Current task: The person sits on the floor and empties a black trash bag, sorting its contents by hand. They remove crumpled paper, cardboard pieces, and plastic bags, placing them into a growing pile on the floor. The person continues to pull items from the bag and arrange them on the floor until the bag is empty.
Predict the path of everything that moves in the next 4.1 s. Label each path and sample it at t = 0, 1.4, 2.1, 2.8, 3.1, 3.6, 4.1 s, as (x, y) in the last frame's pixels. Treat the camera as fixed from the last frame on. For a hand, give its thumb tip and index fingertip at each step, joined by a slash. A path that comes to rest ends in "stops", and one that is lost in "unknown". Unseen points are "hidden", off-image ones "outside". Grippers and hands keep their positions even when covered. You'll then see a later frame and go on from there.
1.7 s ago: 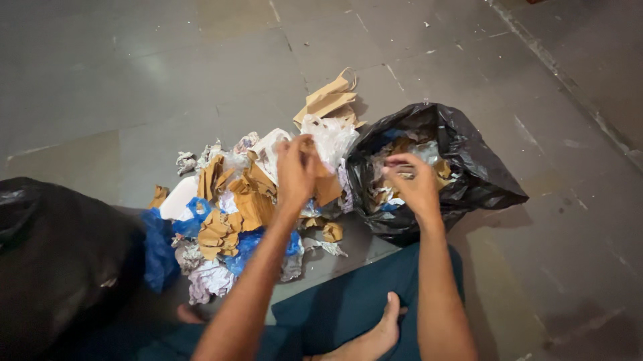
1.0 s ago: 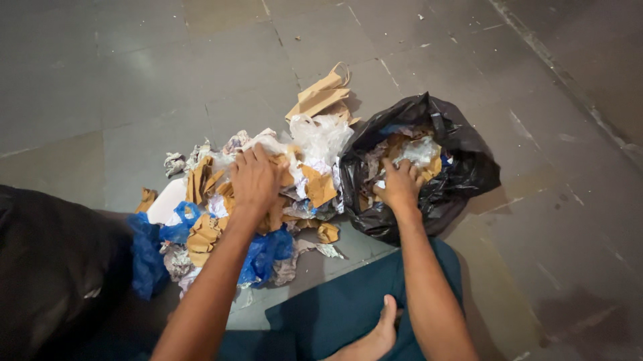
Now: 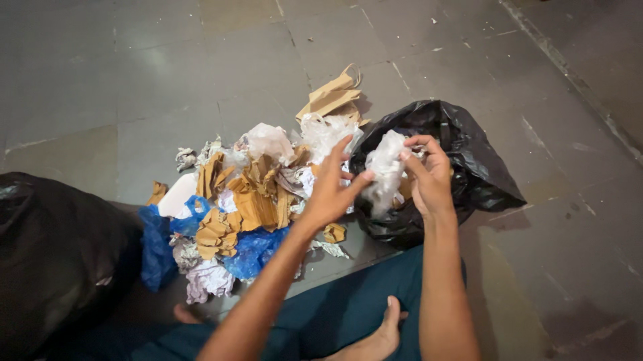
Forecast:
white plastic bag: (385, 167) (285, 143) (267, 136) stops
crumpled newspaper ball: hidden hidden (387, 158) (296, 120) (294, 124) (293, 130) (291, 135)
small white paper scrap: hidden hidden (389, 196) (389, 196) (389, 195) (393, 170) (362, 173)
left hand: (370, 177)/(350, 141) (305, 178)/(311, 157) (357, 172)/(338, 139) (299, 125)/(304, 116) (306, 163)/(308, 147) (310, 142)/(293, 107) (372, 183)/(363, 153)
right hand: (402, 154)/(408, 141) (386, 180)/(386, 167) (396, 161)/(411, 158) (391, 173)/(395, 157) (385, 211)/(386, 181) (386, 171)/(391, 160) (373, 168)/(376, 160)

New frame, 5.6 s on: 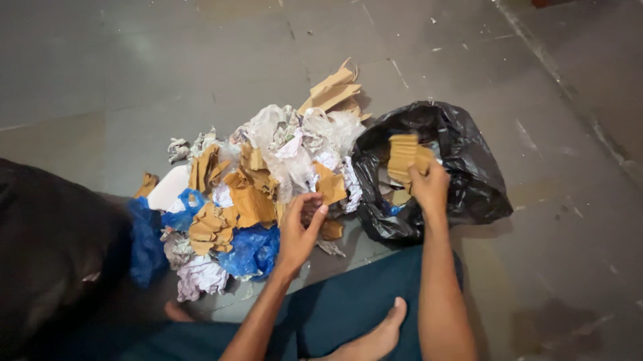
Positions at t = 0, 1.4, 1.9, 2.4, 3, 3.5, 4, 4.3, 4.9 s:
cardboard piece with red mark: (407, 158) (304, 166) (304, 166) (304, 166) hidden hidden hidden hidden hidden
thin translucent plastic bag: hidden (415, 161) (410, 158) (364, 164) (276, 151) (310, 161) (327, 167) (258, 179) (258, 179)
small ribbed cardboard scrap: hidden hidden hidden hidden (399, 185) (387, 192) (404, 173) (403, 162) (294, 169)
left hand: (322, 210)/(318, 199) (308, 197)/(303, 193) (316, 195)/(310, 190) (299, 192)/(297, 182) (310, 200)/(296, 169) (321, 181)/(308, 169) (315, 179)/(302, 147) (315, 222)/(311, 219) (303, 212)/(307, 216)
right hand: (410, 167)/(412, 163) (398, 184)/(398, 152) (411, 166)/(418, 156) (372, 167)/(377, 156) (290, 155)/(299, 137) (384, 206)/(395, 168) (404, 183)/(412, 163) (409, 167)/(426, 159) (298, 182)/(294, 155)

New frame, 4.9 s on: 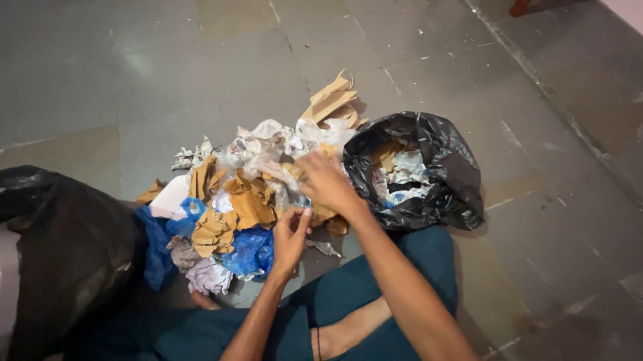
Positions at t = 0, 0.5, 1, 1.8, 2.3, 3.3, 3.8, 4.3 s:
crumpled greyish wrapper: (404, 175) (400, 180) (396, 183) (365, 137) (274, 168) stops
rectangular corrugated cardboard piece: hidden hidden hidden hidden (390, 153) (390, 153) (412, 161) (380, 162)
right hand: (303, 183)/(299, 158) (383, 189)/(380, 165) (395, 201)/(406, 194) (364, 145)/(366, 133) (281, 182)/(291, 162) (378, 164)/(381, 158) (419, 165)/(423, 168) (410, 167)/(412, 169)

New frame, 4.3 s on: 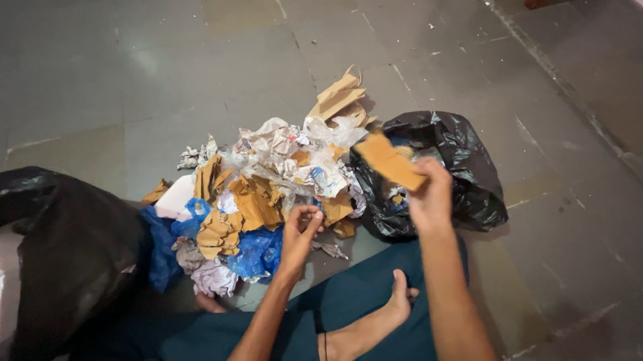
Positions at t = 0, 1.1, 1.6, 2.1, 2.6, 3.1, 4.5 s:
rectangular corrugated cardboard piece: (390, 161) (286, 186) stops
crumpled clear plastic film: (424, 159) (424, 159) (425, 158) (421, 167) (402, 163) (317, 195) (291, 152)
left hand: (320, 216)/(318, 212) (316, 212)/(316, 210) (318, 213)/(321, 220) (320, 214)/(324, 219) (324, 214)/(323, 208) (295, 222)/(296, 196) (318, 227)/(319, 230)
right hand: (420, 165)/(423, 167) (414, 162)/(436, 149) (437, 148)/(442, 144) (401, 183)/(428, 174) (423, 164)/(424, 150) (344, 200)/(351, 177) (456, 157)/(457, 159)

